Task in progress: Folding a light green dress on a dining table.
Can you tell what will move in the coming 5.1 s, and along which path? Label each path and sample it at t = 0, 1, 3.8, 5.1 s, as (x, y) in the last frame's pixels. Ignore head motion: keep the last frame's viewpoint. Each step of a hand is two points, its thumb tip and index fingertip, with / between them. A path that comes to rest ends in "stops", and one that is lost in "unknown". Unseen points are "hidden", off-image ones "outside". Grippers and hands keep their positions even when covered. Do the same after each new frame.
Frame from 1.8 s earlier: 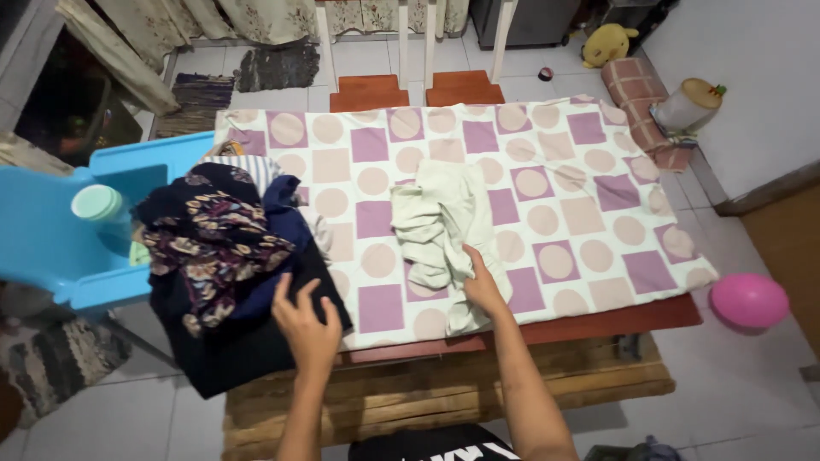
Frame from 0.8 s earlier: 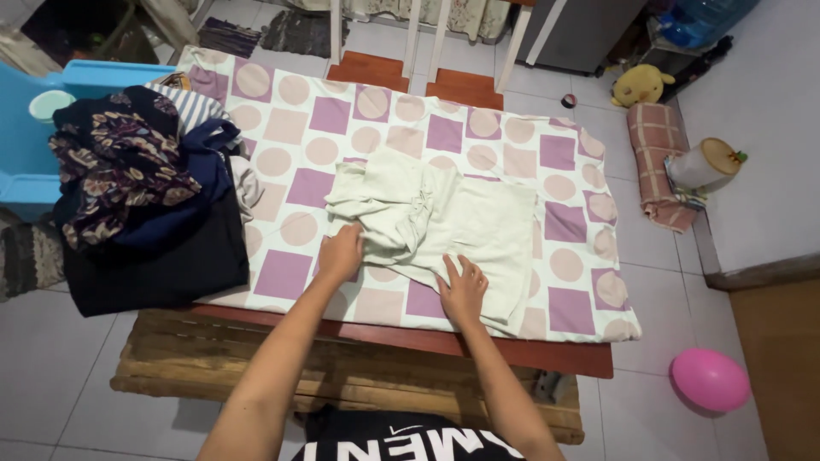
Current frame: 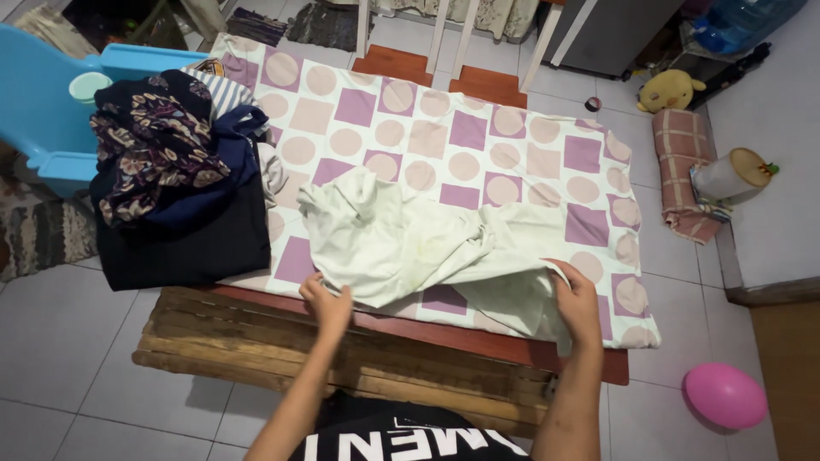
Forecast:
light green dress: (436, 250) (418, 247) outside (448, 206)
left hand: (347, 288)/(321, 274) (243, 199)/(201, 175) (86, 16)/outside (351, 259)/(341, 243)
right hand: (551, 273)/(544, 259) (634, 276)/(630, 266) (694, 162)/(688, 147) (472, 251)/(476, 233)

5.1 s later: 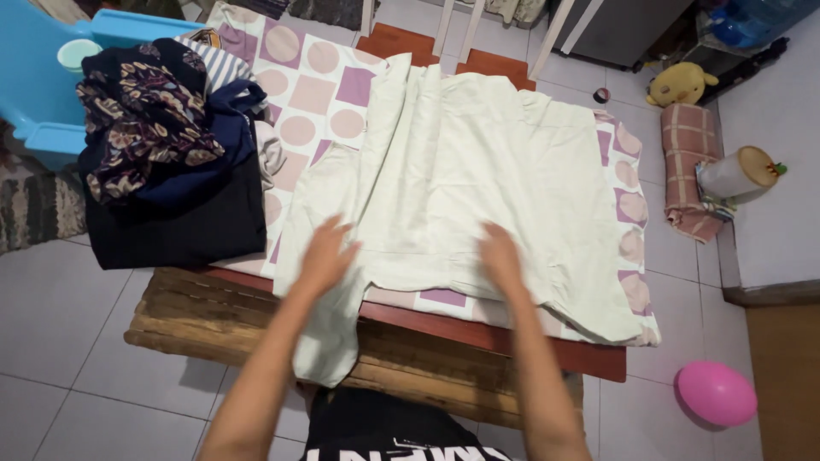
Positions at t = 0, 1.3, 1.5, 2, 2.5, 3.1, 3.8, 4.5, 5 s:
light green dress: (461, 199) (480, 194) (475, 197) (477, 201) (483, 211) (474, 201) (467, 195) stops
left hand: (359, 249)/(349, 231) (373, 169)/(352, 148) (344, 169)/(335, 159) (366, 143)/(356, 158) (349, 98)/(342, 92) (331, 175)/(314, 168) (336, 238)/(302, 218) (429, 275)/(430, 247) (429, 302)/(436, 260)
right hand: (483, 246)/(487, 228) (518, 238)/(531, 217) (518, 240)/(531, 219) (521, 242)/(532, 220) (523, 243)/(533, 221) (523, 243)/(534, 221) (525, 247)/(536, 227) (508, 256)/(519, 234) (622, 278)/(646, 284)

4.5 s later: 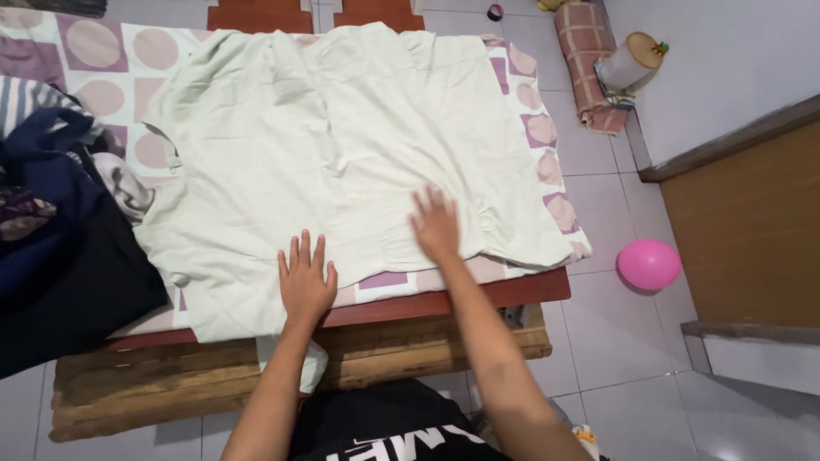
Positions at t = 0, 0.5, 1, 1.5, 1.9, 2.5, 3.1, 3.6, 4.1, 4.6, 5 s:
light green dress: (346, 160) (346, 162) (370, 172) (358, 184) (350, 185) (355, 225) (353, 210) (351, 185) (359, 179) (383, 189) (369, 188)
left hand: (330, 263)/(321, 234) (340, 290)/(332, 246) (301, 303)/(330, 267) (320, 276)/(313, 251) (326, 220)/(316, 190) (332, 220)/(321, 189) (332, 221)/(321, 187) (328, 217)/(317, 185) (332, 245)/(319, 213) (219, 285)/(187, 269) (203, 296)/(161, 289)
right hand: (408, 217)/(412, 191) (520, 203)/(543, 201) (548, 243)/(557, 246) (533, 232)/(550, 240) (497, 129)/(527, 113) (525, 67)/(534, 68) (537, 88)/(546, 98) (536, 178)/(546, 187) (543, 228)/(561, 229) (549, 251)/(566, 245) (316, 244)/(322, 219)

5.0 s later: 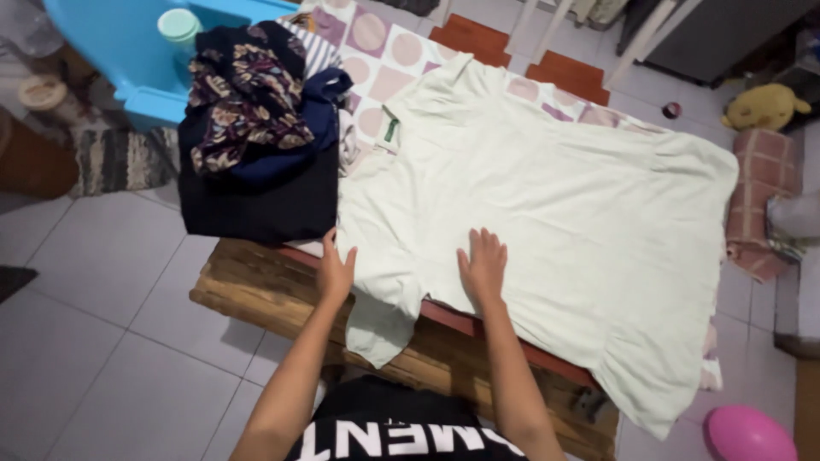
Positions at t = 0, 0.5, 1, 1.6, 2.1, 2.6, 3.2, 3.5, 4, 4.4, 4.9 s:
left hand: (356, 249)/(331, 229) (347, 241)/(330, 228) (365, 184)/(358, 169) (458, 242)/(469, 220) (404, 224)/(401, 192) (400, 227)/(398, 193) (469, 266)/(476, 237) (465, 264)/(468, 231) (462, 250)/(469, 224) (454, 238)/(455, 204) (453, 228)/(436, 196)
right hand: (463, 250)/(476, 231) (456, 245)/(466, 223) (459, 245)/(468, 222) (472, 242)/(477, 220) (457, 241)/(479, 225) (570, 282)/(593, 268) (493, 261)/(509, 240) (641, 328)/(670, 316) (461, 248)/(470, 222) (631, 281)/(652, 264) (470, 240)/(476, 215)

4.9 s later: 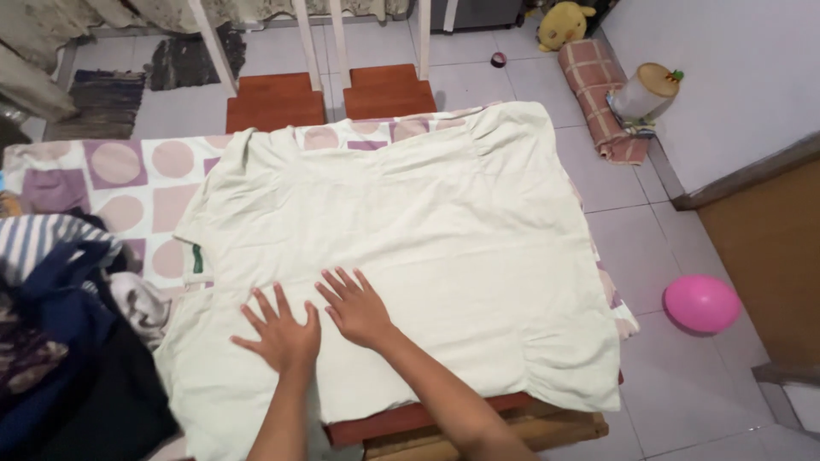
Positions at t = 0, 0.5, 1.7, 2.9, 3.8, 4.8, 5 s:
right hand: (333, 305)/(326, 277) (513, 206)/(523, 182) (373, 231)/(370, 206) (356, 284)/(350, 255) (409, 301)/(410, 276) (543, 325)/(568, 309) (482, 302)/(506, 281)

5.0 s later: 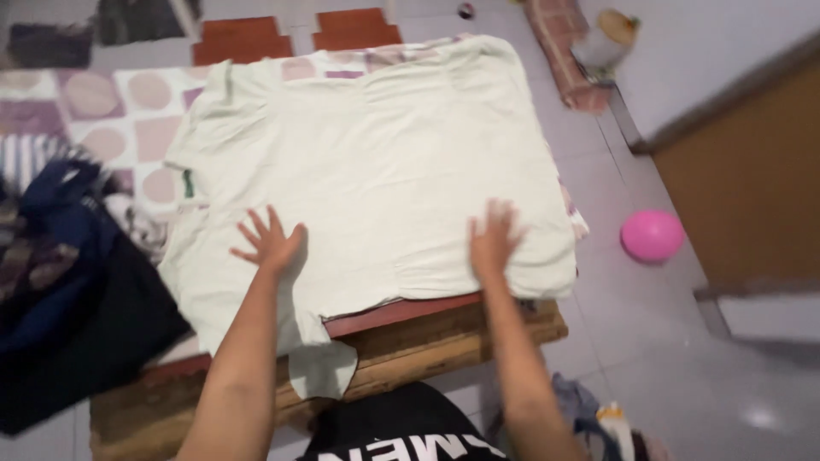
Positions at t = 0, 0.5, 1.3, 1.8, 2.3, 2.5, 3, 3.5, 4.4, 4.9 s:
left hand: (305, 229)/(264, 211) (363, 270)/(352, 238) (358, 231)/(339, 202) (268, 221)/(231, 205) (262, 224)/(227, 207) (258, 225)/(223, 209) (235, 194)/(219, 186) (214, 129)/(188, 123) (203, 139)/(180, 129) (286, 185)/(265, 159)
right hand: (470, 222)/(491, 202) (376, 237)/(375, 210) (384, 241)/(382, 214) (383, 242)/(381, 213) (326, 195)/(331, 164) (305, 179)/(311, 149) (300, 180)/(303, 149) (296, 183)/(299, 151) (296, 183)/(297, 151) (305, 180)/(296, 152)

